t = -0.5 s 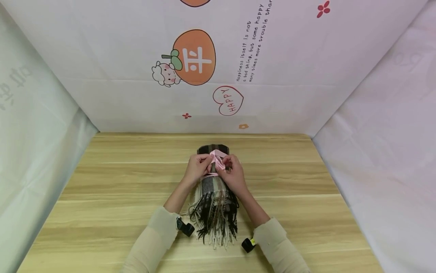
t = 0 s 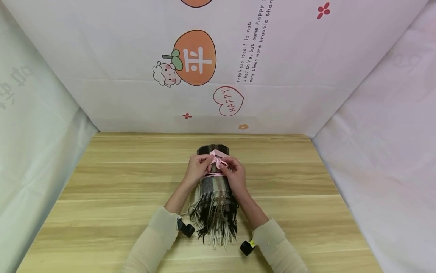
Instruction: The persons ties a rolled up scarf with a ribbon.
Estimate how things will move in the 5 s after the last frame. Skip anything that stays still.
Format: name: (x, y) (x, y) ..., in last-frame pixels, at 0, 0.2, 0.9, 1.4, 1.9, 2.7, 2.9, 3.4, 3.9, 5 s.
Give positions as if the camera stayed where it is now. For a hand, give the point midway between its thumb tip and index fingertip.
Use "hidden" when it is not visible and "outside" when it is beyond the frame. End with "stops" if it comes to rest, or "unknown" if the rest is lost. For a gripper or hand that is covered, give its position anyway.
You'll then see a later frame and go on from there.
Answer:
right hand: (224, 162) (227, 162) (226, 165) (224, 162) (222, 166) (221, 161) (221, 159) (226, 154) (232, 156) (235, 155)

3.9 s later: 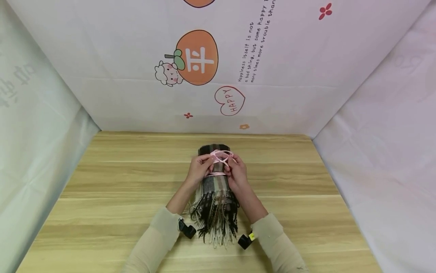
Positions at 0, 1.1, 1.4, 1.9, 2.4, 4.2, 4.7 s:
pink satin ribbon: (219, 162) (218, 163) (219, 164) (217, 166) (217, 171) stops
left hand: (219, 160) (220, 160) (219, 157) (211, 160) (188, 166) (144, 166) unknown
right hand: (233, 156) (236, 154) (236, 155) (235, 156) (254, 162) (284, 162) unknown

